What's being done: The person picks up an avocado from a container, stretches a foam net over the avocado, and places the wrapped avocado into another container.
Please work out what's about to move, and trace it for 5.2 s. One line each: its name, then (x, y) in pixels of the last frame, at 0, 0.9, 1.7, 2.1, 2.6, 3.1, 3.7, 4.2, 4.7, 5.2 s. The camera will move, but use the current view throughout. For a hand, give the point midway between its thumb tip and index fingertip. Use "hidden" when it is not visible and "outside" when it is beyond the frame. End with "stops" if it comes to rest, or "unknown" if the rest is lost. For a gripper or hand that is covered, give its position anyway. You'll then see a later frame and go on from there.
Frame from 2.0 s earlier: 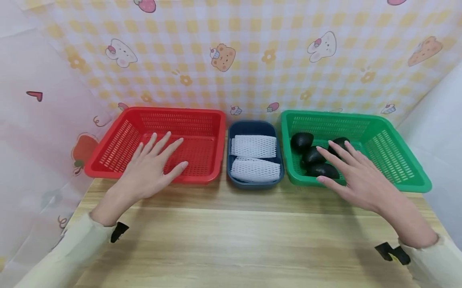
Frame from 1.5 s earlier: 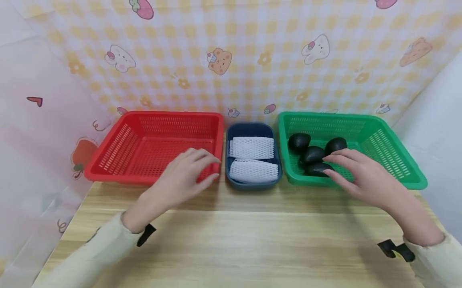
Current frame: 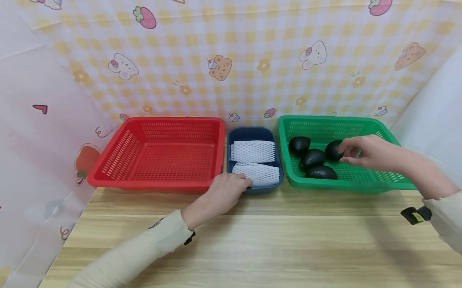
dark avocado: (321, 173) (321, 173) (319, 172) (319, 173) (322, 170) (330, 162) (320, 160) (304, 176) (289, 196) (278, 213)
right hand: (340, 159) (322, 175) (316, 176) (316, 176) (320, 172) (326, 165) (318, 163) (300, 178) (286, 198) (276, 215)

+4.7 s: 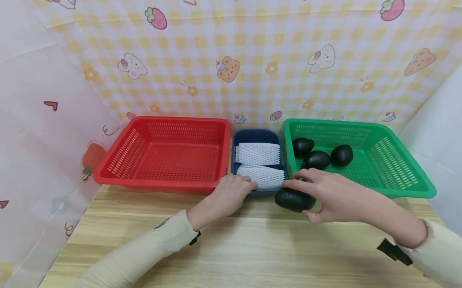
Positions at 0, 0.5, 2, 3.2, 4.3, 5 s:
dark avocado: (295, 199) (283, 216) (277, 218) stops
left hand: (250, 192) (250, 193) (253, 188) (255, 177) stops
right hand: (291, 201) (281, 218) (274, 221) (274, 220) (278, 212) (287, 184)

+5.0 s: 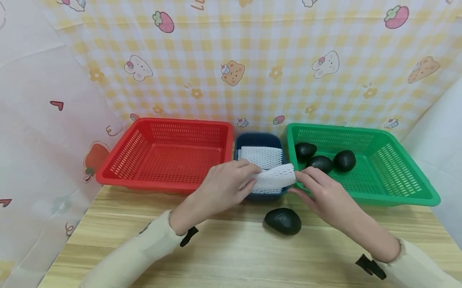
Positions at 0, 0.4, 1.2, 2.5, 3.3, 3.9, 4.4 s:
dark avocado: (282, 222) (282, 222) (282, 222) (282, 222) (283, 220) (283, 220) (294, 211)
white foam net sleeve: (269, 178) (268, 182) (267, 181) (260, 173) (260, 175) stops
left hand: (257, 180) (254, 188) (236, 181) (229, 170) stops
right hand: (290, 188) (292, 190) (293, 192) (293, 206) (284, 224) (284, 223) (296, 212)

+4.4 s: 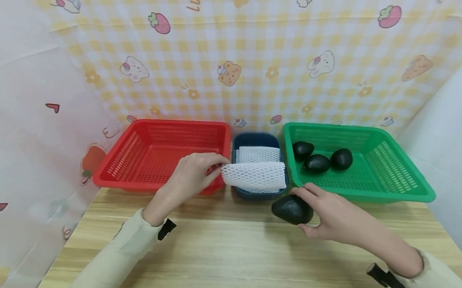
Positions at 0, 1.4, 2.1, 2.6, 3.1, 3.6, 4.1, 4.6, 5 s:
dark avocado: (292, 210) (303, 177) (293, 176) (288, 176) (284, 176) (285, 176) (286, 177) (280, 176) (280, 174)
left hand: (225, 170) (224, 168) (227, 170) (228, 171) (228, 171) (230, 172) (228, 171) (266, 178) (268, 175)
right hand: (294, 211) (304, 180) (293, 177) (287, 176) (283, 176) (283, 176) (283, 178) (278, 176) (279, 174)

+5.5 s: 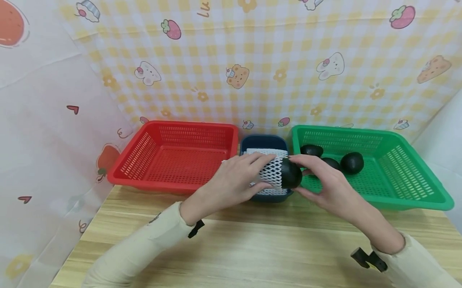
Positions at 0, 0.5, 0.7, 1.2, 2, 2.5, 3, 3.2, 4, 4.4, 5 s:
dark avocado: (282, 173) (281, 172) (278, 171) (276, 173) (272, 173) (269, 173) (265, 175) stops
left hand: (272, 174) (273, 174) (274, 175) (275, 174) (278, 177) (278, 178) (276, 179) (277, 181) (277, 182) (276, 181) (280, 185)
right hand: (292, 175) (292, 175) (289, 175) (289, 175) (287, 177) (283, 176) (285, 179) (284, 182) (279, 178) (277, 178) (271, 173)

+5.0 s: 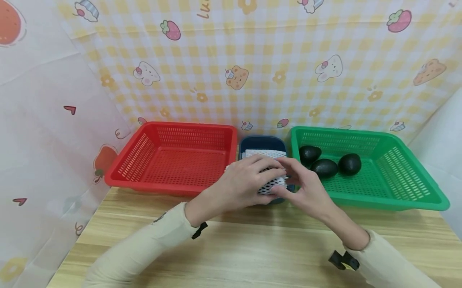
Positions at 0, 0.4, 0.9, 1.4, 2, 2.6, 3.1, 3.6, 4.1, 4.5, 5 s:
dark avocado: (263, 178) (264, 177) (262, 176) (258, 175) (254, 176) (242, 172) (231, 167) (221, 162) (208, 161) (202, 165) (203, 170)
white foam net sleeve: (263, 179) (266, 179) (264, 176) (261, 175) (258, 176) (247, 172) (235, 168) (225, 163) (212, 162) (205, 165) (206, 171)
left hand: (279, 186) (282, 187) (267, 180) (260, 177) (258, 179) (246, 174) (232, 170) (222, 165) (211, 163) (200, 168) (202, 173)
right hand: (271, 174) (266, 177) (269, 173) (268, 174) (267, 177) (279, 181) (299, 185) (302, 195) stops

